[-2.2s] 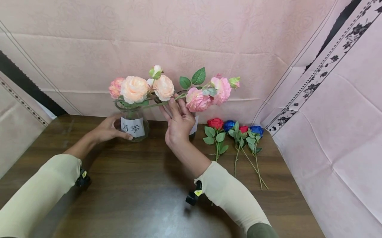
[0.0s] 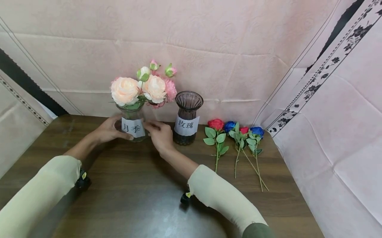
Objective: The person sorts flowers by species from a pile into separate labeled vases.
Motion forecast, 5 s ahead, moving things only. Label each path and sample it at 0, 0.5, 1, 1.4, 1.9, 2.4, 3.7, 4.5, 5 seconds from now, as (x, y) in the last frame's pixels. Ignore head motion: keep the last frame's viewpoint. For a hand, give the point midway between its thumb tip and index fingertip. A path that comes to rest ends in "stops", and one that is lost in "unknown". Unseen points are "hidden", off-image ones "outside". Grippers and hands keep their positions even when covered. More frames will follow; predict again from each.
left hand: (132, 127) (132, 125) (123, 120) (122, 123) (127, 133) (155, 142) (183, 124) stops
right hand: (143, 121) (157, 140) (177, 143) (195, 142) (213, 146) (223, 149) (210, 161) (208, 157) (202, 154)

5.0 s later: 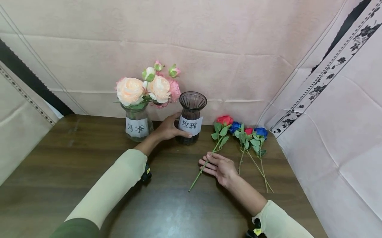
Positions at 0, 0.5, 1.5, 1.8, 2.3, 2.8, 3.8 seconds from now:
large red rose: (220, 139) (228, 129) (253, 118) (259, 111) (267, 99) (260, 86) (232, 73)
right hand: (206, 154) (207, 141) (235, 117) (242, 107) (243, 96) (227, 91) (205, 92)

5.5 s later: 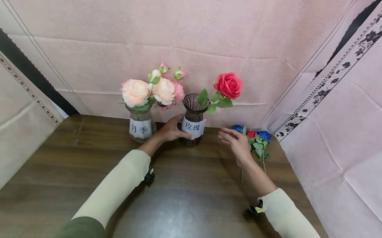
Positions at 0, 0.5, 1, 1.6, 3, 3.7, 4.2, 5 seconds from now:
small red rose: (251, 139) (251, 139) (251, 139) (251, 139) (247, 146) (245, 141) (254, 132) (255, 110)
right hand: (220, 131) (231, 137) (242, 141) (252, 151) (237, 163) (236, 155) (238, 145) (232, 123)

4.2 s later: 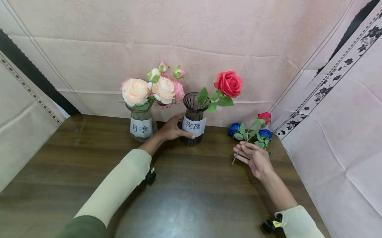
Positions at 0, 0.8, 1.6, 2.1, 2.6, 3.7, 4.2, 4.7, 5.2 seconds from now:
small red rose: (254, 130) (255, 109) (251, 92) (252, 92) (245, 94) (235, 91) (234, 92) (234, 92) hidden
right hand: (239, 144) (232, 121) (227, 98) (226, 94) (218, 96) (211, 103) (214, 117) (227, 130) (243, 138)

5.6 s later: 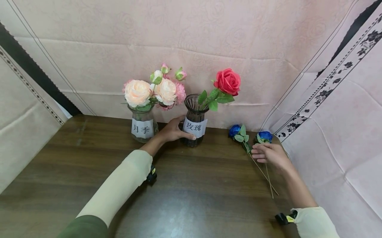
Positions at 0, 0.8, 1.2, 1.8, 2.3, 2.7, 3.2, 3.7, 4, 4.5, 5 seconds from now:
blue rose: (244, 143) (245, 143) (243, 145) (234, 144) (231, 142) (234, 140) (251, 130) (264, 119) (269, 110) (270, 100) (257, 85)
right hand: (254, 146) (254, 160) (244, 166) (231, 161) (224, 155) (222, 152) (233, 136) (244, 121) (247, 111) (243, 100) (227, 97)

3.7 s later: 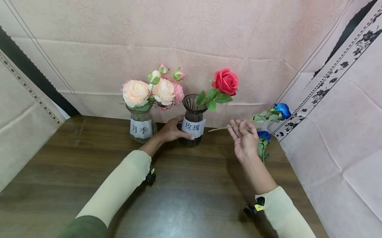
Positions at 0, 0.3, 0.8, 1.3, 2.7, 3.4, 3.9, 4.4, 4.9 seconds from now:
blue rose: (262, 118) (267, 110) (267, 100) (255, 85) (239, 87) stops
right hand: (242, 120) (245, 111) (241, 100) (225, 97) (209, 126) (225, 136) (241, 142) (256, 146) (267, 157)

